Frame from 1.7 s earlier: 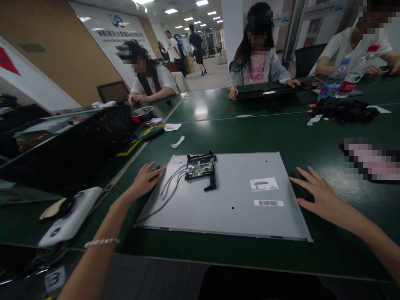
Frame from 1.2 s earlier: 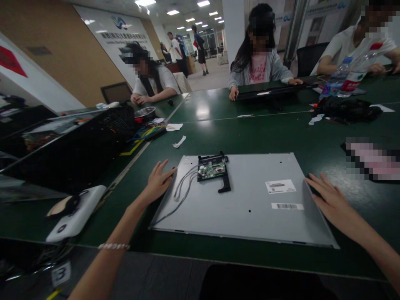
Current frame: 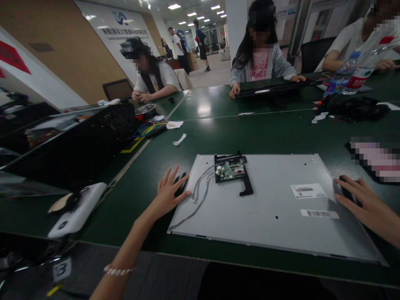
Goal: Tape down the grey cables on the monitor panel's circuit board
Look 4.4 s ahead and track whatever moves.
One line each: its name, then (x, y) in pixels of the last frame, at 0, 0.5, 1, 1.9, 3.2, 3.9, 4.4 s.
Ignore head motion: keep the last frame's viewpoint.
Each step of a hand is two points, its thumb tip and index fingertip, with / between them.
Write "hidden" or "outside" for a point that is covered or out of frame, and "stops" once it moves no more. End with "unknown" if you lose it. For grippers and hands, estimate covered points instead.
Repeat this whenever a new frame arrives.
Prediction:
grey monitor panel: (266, 200) (280, 198) (285, 196) stops
circuit board in black bracket: (231, 171) (240, 170) (245, 170) (245, 169) (274, 186) stops
grey cables: (202, 188) (213, 190) (217, 190) (217, 190) (236, 203) stops
left hand: (188, 191)/(189, 176) (201, 194)/(200, 177) (204, 194)/(202, 176) (205, 194)/(206, 178) stops
right hand: (337, 196)/(334, 183) (344, 190)/(344, 176) (351, 186)/(351, 173) (269, 199)/(259, 185) (302, 228)/(295, 220) (303, 226)/(298, 217) (304, 229)/(300, 225)

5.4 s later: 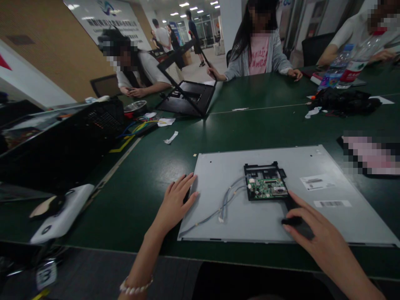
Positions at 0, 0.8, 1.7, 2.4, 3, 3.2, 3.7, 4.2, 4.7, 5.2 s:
long white tape strip: (171, 138) (170, 139) (173, 146) (175, 157) (176, 158) (177, 159) (174, 159) (179, 158) (227, 198) (233, 202)
left hand: (197, 193)/(197, 176) (166, 145)/(164, 137) (165, 153)/(171, 150) (169, 165)/(175, 162) (172, 164)/(175, 161) (173, 166)/(177, 164) (174, 165)/(177, 163) (177, 161)/(175, 157) (242, 213)/(246, 208) (229, 208)/(232, 192)
right hand: (288, 226)/(288, 223) (284, 229)/(284, 199) (286, 227)/(282, 200) (287, 228)/(282, 202) (288, 227)/(282, 206) (288, 229)/(282, 208) (287, 228)/(283, 201) (295, 228)/(302, 196) (275, 228)/(274, 200) (254, 221)/(243, 205)

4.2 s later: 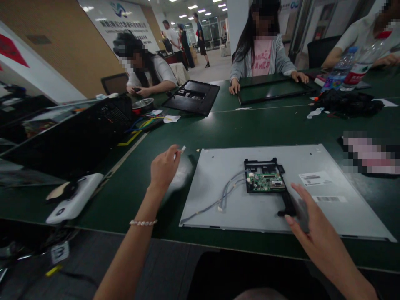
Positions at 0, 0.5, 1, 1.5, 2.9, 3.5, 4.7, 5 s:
long white tape strip: (182, 150) (226, 186) (231, 190) (228, 188) (229, 189) (235, 192) (230, 187) (229, 187)
small white tape piece: hidden (174, 157) (174, 157) (174, 157) hidden hidden (261, 158) (262, 157)
left hand: (180, 153)/(178, 149) (239, 201)/(243, 198) (227, 197)/(230, 182) (229, 196)/(233, 191) unknown
right hand: (288, 217)/(296, 188) (269, 215)/(269, 188) (250, 208)/(240, 193) (241, 218)/(229, 205) (252, 218)/(238, 213) (249, 223)/(235, 219) unknown

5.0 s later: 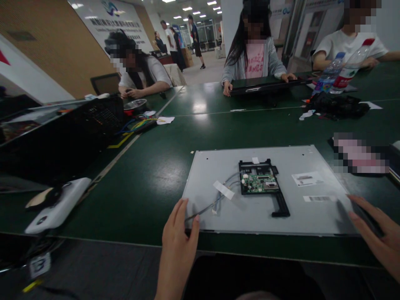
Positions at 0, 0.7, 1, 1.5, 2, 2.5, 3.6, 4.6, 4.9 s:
grey monitor panel: (267, 187) (266, 189) (263, 188) (258, 186) (253, 184) (247, 181) (217, 174) (207, 173) (207, 173)
circuit board in black bracket: (259, 180) (258, 180) (255, 179) (249, 177) (247, 174) (242, 173) (221, 168) (210, 162) (206, 159)
long white tape strip: (224, 190) (223, 190) (223, 189) (227, 187) (228, 186) (230, 183) (218, 178) (222, 170) (222, 170)
small white tape piece: (256, 160) (255, 160) (254, 159) (252, 157) (249, 157) (245, 155) (224, 152) (214, 149) (214, 149)
grey cables: (218, 197) (217, 197) (216, 196) (215, 195) (214, 194) (213, 192) (197, 186) (193, 180) (193, 180)
left hand: (197, 217)/(189, 200) (193, 212)/(183, 194) (191, 208)/(174, 193) (205, 215)/(184, 202) (183, 206)/(161, 199) (176, 202)/(158, 197) (199, 203)/(181, 201) (216, 181)/(205, 167) (211, 172)/(204, 163)
right hand: (353, 220)/(349, 201) (351, 220)/(347, 201) (348, 222)/(339, 203) (332, 236)/(323, 208) (327, 229)/(318, 208) (320, 222)/(307, 205) (284, 241)/(268, 200) (272, 220)/(256, 199) (272, 220)/(256, 199)

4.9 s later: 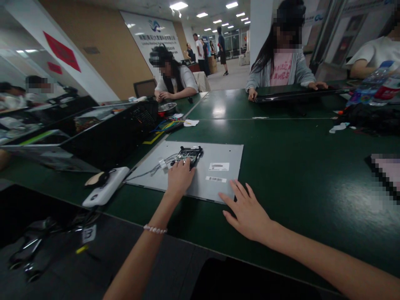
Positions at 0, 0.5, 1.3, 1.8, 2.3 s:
circuit board in black bracket: (188, 157) (184, 149) stops
long white tape strip: (162, 163) (162, 163) (162, 163) (176, 141) (186, 123)
left hand: (193, 168)/(190, 160) (190, 156)/(187, 153) (190, 153)/(184, 152) (164, 157)/(163, 159) (186, 135)/(186, 137)

